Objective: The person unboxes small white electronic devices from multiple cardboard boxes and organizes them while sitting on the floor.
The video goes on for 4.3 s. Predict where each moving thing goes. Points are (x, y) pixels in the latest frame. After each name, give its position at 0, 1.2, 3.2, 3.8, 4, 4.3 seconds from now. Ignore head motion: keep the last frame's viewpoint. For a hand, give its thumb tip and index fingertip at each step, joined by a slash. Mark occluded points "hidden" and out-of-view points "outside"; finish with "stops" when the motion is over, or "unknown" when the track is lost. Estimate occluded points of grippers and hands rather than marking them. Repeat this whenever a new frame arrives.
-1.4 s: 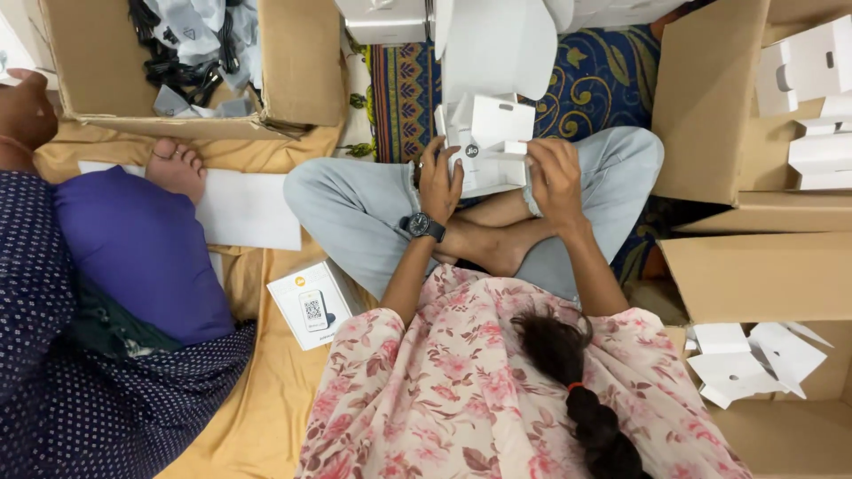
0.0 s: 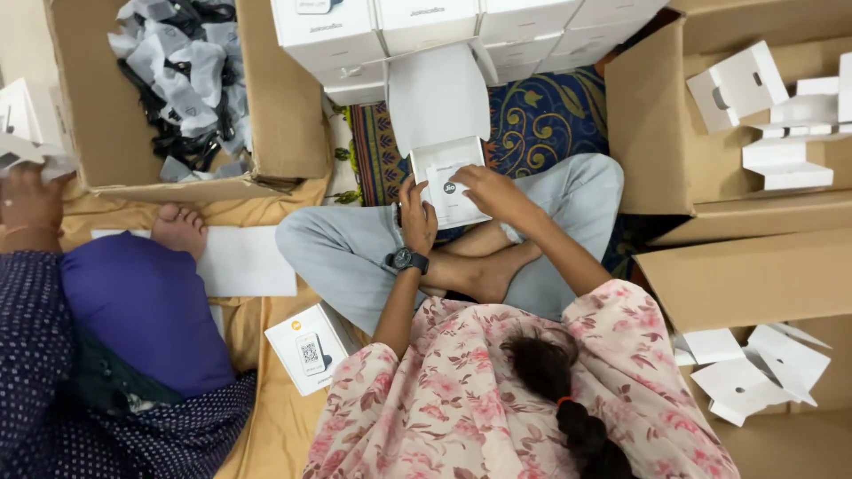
left hand: (423, 204)/(423, 182) (422, 207)/(423, 186) (423, 166)/(417, 151) (426, 116)/(391, 91) (407, 108)/(367, 82) (399, 183)/(385, 162)
right hand: (468, 189)/(456, 175) (452, 200)/(439, 157) (701, 9)/outside (470, 91)/(483, 72) (484, 100)/(489, 80) (488, 193)/(488, 167)

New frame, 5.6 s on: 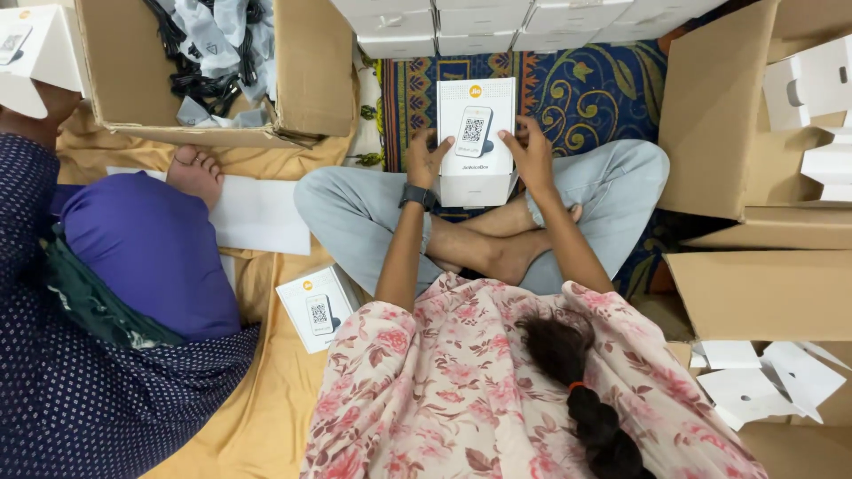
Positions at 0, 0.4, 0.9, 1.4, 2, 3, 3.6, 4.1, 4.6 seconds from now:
white JioVoiceBox box: (477, 140) (485, 121) (484, 122) (485, 135) (487, 146) (487, 149) (484, 159) stops
left hand: (454, 138)/(437, 128) (449, 128)/(446, 130) (433, 87)/(451, 115) (444, 104)/(446, 131) (456, 148)/(445, 123) (449, 149)/(439, 132) (450, 145)/(442, 138) (446, 141)/(443, 139) (453, 150)/(448, 151)
right hand: (501, 133)/(515, 119) (523, 104)/(530, 98) (525, 93)/(529, 85) (519, 126)/(524, 94) (517, 152)/(517, 118) (513, 163)/(532, 114) (508, 174)/(523, 121) (507, 183)/(519, 128) (509, 191)/(521, 134)

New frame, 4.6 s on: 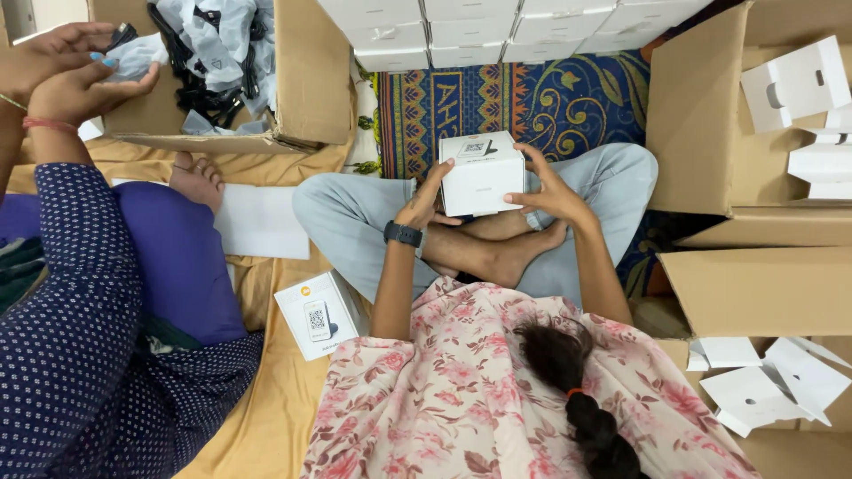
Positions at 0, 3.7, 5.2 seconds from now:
left hand: (448, 160)/(444, 159) (520, 176)/(494, 135) (259, 335)/(268, 336)

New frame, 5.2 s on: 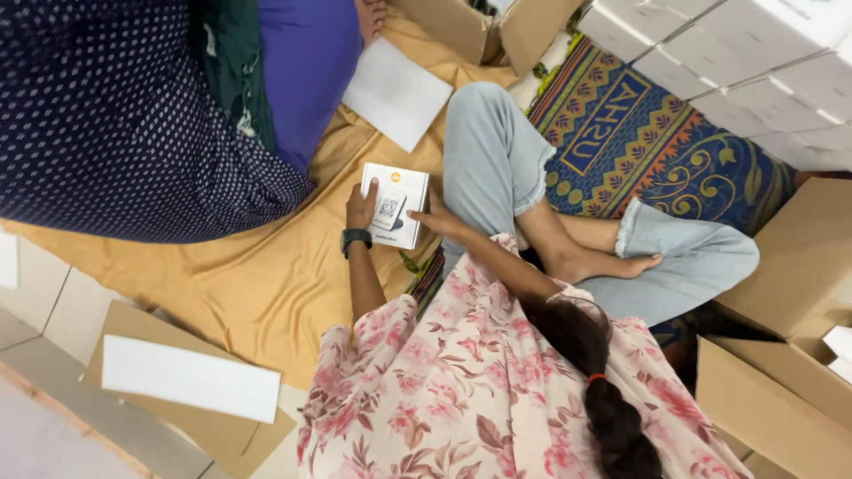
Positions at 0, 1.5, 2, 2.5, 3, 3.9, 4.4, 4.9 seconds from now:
white JioVoiceBox box: (393, 206) (635, 181) (646, 165) (644, 171) (674, 186) (675, 185) (668, 181) (690, 181)
left hand: (376, 178)/(371, 186) (625, 162)/(625, 165) (637, 144)/(636, 146) (638, 143)/(635, 139) (667, 150)/(653, 137) (611, 271)/(624, 255) (588, 202)/(586, 200) (638, 225)/(639, 242)
right hand: (406, 211)/(426, 181) (655, 231)/(648, 218) (653, 217)/(631, 210) (653, 219)/(629, 220) (658, 246)/(653, 240) (657, 242)/(646, 235) (663, 237)/(651, 230) (697, 234)/(685, 225)

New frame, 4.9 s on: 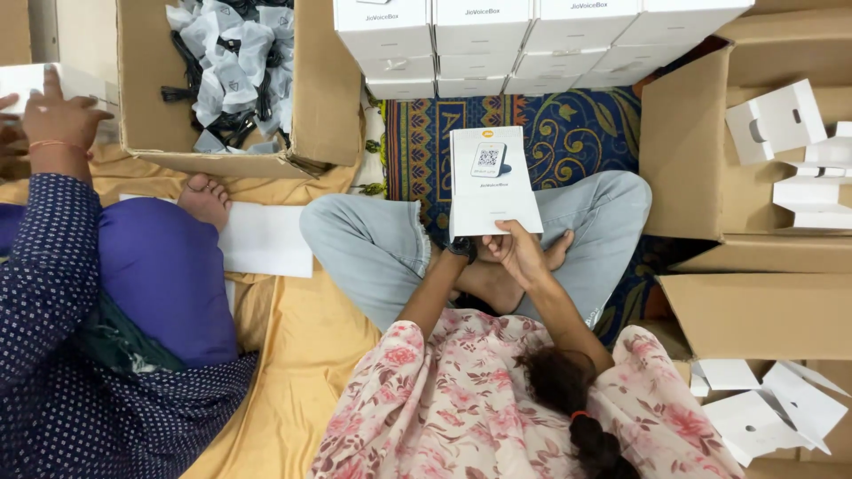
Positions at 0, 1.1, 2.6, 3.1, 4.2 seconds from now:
flat white cardboard cover insert: hidden (478, 176) (478, 176) (480, 182) (571, 201)
left hand: (483, 226)/(491, 239) (493, 228)/(483, 209) (467, 201)/(450, 167) (452, 200)/(445, 165) (466, 217)/(464, 211)
right hand: (499, 222)/(489, 220) (464, 163)/(469, 132) (492, 209)/(475, 174) (490, 208)/(474, 155) (586, 202)/(589, 193)

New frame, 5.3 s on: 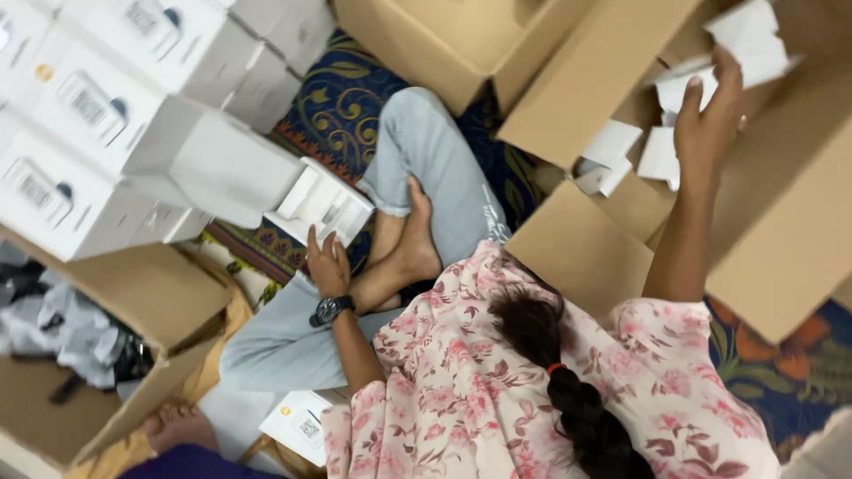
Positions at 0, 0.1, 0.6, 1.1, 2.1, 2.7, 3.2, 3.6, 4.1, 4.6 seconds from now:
white JioVoiceBox box: (317, 204) (313, 203) (311, 216) (309, 216) (303, 211) (301, 216) (297, 227) (299, 223) stops
flat white cardboard cover insert: (750, 43) (717, 97) (717, 97) (717, 97) (717, 97) hidden hidden hidden hidden hidden
folded white cardboard tray insert: (324, 206) (324, 206) (319, 209) (320, 203) outside (448, 76) stops
white Jio leaflet: hidden hidden hidden hidden (320, 209) (320, 209) (317, 226) (315, 221) (322, 219) (324, 213)
left hand: (335, 240)/(331, 233) (331, 239)/(326, 231) (325, 252)/(293, 237) (303, 248)/(267, 240) (307, 249)/(273, 228) (302, 257)/(266, 235) (302, 266)/(264, 245) (304, 263)/(267, 241) stops
right hand: (695, 88)/(718, 53) (602, 90)/(613, 59) (330, 241)/(312, 232) (327, 235)/(318, 230) (510, 25)/outside (328, 184)/(317, 175) (318, 215)/(301, 199) (320, 223)/(309, 219) (311, 206)/(298, 199) (324, 202)/(304, 189)

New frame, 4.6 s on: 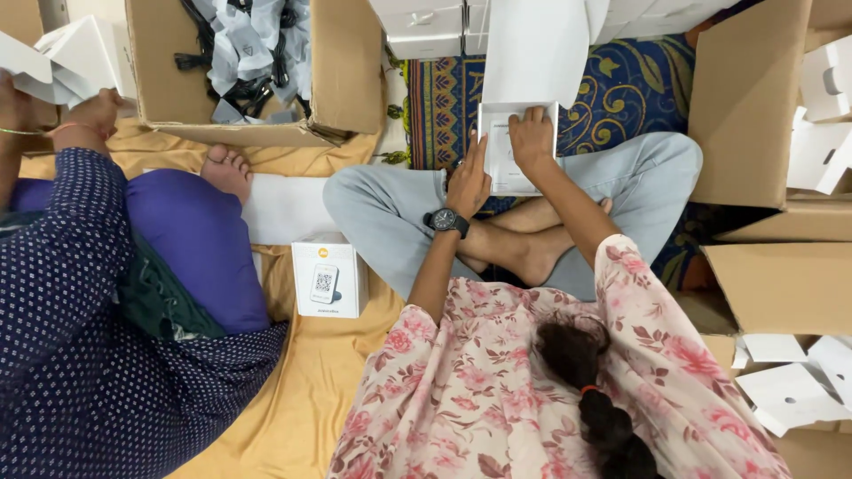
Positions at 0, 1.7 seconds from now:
right hand: (522, 143)/(519, 118) outside

